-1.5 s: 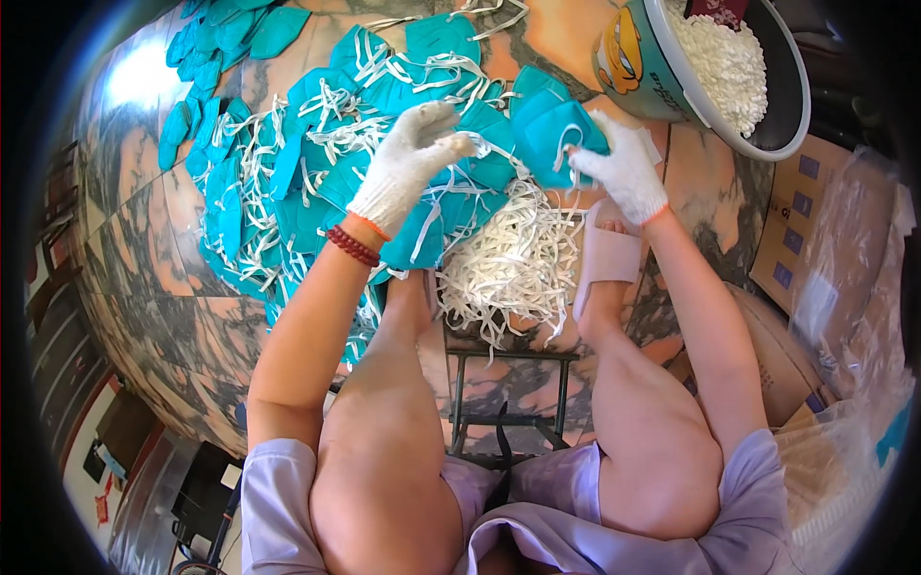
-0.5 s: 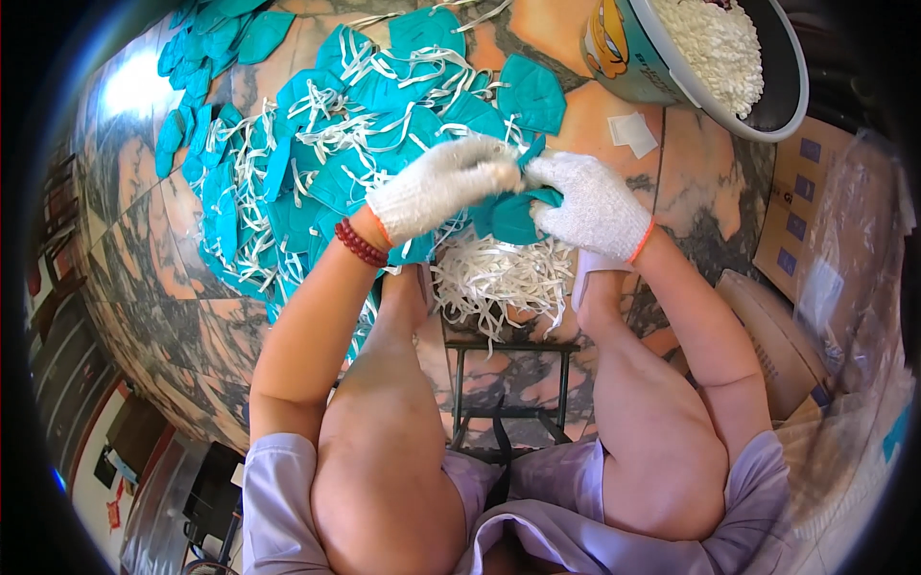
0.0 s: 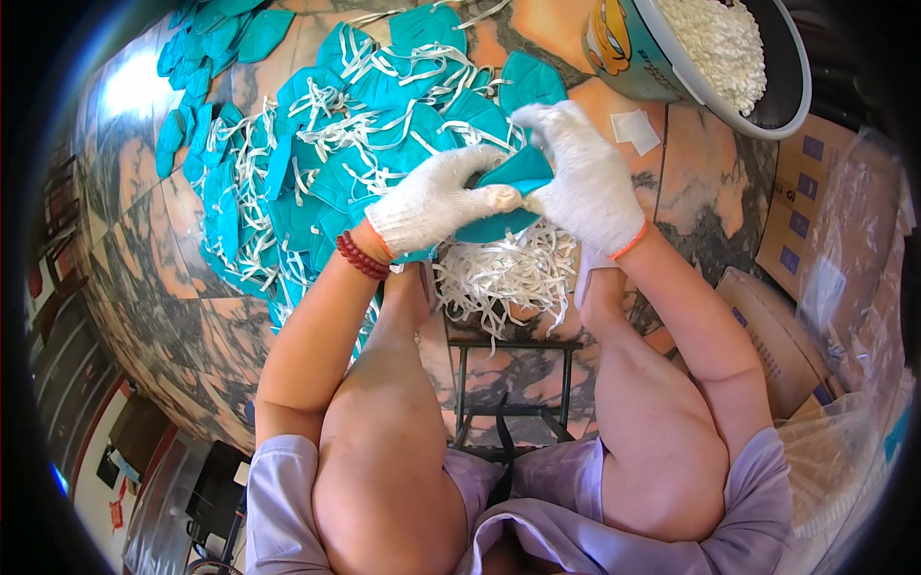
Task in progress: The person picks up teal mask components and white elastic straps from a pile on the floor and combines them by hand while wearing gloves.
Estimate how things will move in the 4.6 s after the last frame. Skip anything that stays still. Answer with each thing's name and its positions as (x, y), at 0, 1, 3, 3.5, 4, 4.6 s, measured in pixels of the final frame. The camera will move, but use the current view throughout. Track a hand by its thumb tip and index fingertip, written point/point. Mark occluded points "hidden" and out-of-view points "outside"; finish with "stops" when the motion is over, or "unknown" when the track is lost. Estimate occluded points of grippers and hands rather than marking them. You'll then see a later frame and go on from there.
teal folded mask: (507, 194) (563, 104) (425, 376) (515, 168) hidden hidden
left hand: (519, 192)/(513, 174) (527, 186)/(532, 188) (365, 77)/(373, 94) (477, 167)/(475, 155) (469, 99)/(470, 70) (465, 148)/(463, 127)
right hand: (519, 180)/(531, 127) (549, 125)/(543, 134) (474, 306)/(486, 296) (513, 193)/(506, 161) (537, 103)/(569, 73) (571, 110)/(568, 95)

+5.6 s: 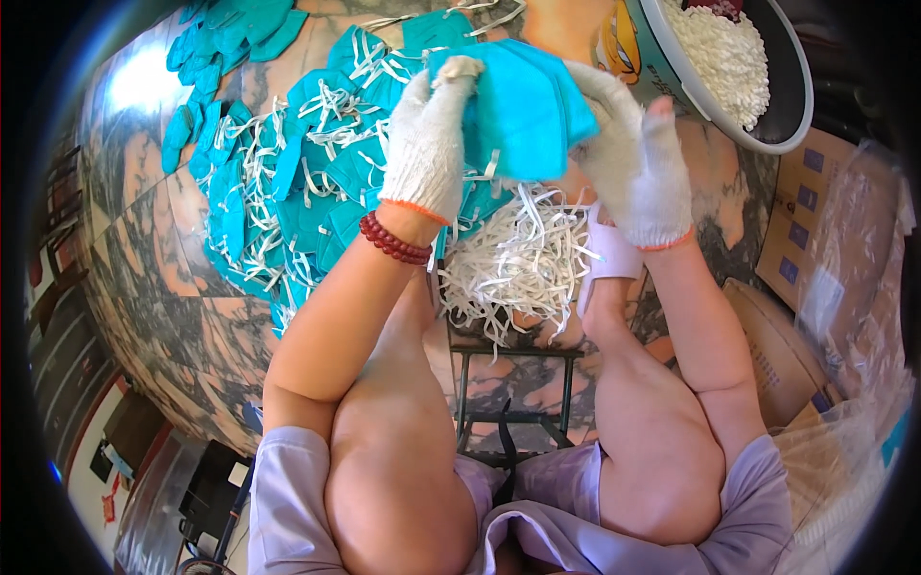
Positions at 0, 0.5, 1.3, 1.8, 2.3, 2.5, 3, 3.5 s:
teal folded mask: (558, 101) (575, 97) (597, 132) (531, 140) (480, 203) (478, 230) (602, 123) hidden
teal mask with white straps: (515, 115) (555, 98) (571, 137) (506, 135) (476, 204) (469, 238) (588, 123) hidden
left hand: (483, 72)/(493, 76) (513, 155)/(519, 156) (540, 218)/(520, 170) (504, 170)/(513, 163) (430, 108)/(431, 113) (424, 104)/(434, 110) (523, 232)/(508, 185) (337, 165)/(336, 162)
right hand: (611, 116)/(568, 74) (569, 110)/(559, 119) (575, 153)/(572, 163) (545, 161)/(540, 143) (479, 245)/(489, 234) (483, 285)/(491, 275) (590, 156)/(583, 151) (482, 155)/(476, 128)

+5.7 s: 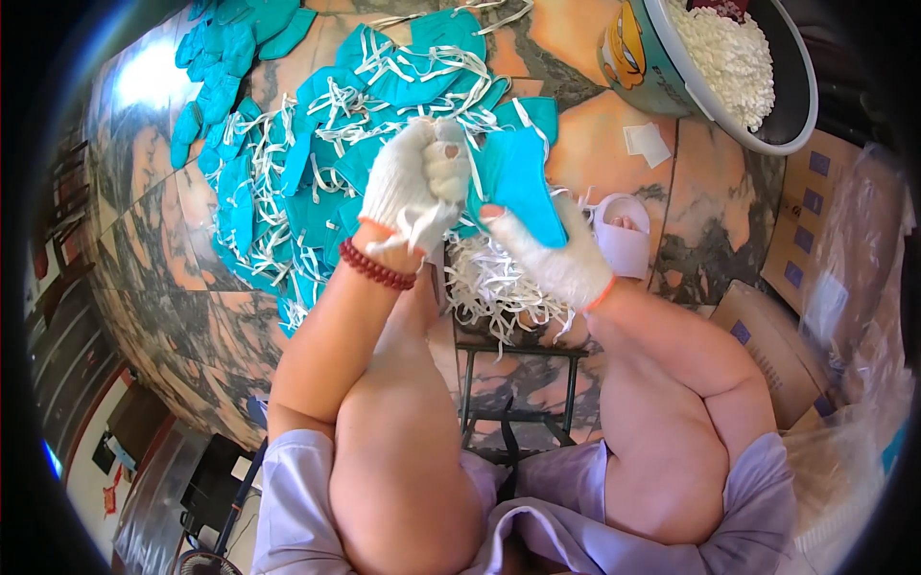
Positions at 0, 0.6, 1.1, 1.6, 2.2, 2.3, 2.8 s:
small stack of teal masks: (518, 184) (571, 129) (524, 139) (543, 112) (561, 115) (545, 131) (425, 441)
bunch of white elastic straps: hidden hidden (512, 197) (520, 175) (500, 203) (463, 154) hidden
left hand: (439, 121)/(439, 138) (542, 207)/(504, 145) (502, 160)/(513, 168) (528, 169)/(534, 184) (475, 146)/(525, 201) (444, 98)/(466, 119) (384, 106)/(387, 100)
right hand: (500, 196)/(506, 214) (557, 157)/(564, 156) (540, 160)/(530, 158) (548, 135)/(552, 134) (568, 136)/(565, 130) (539, 158)/(532, 156) (533, 260)/(514, 255)

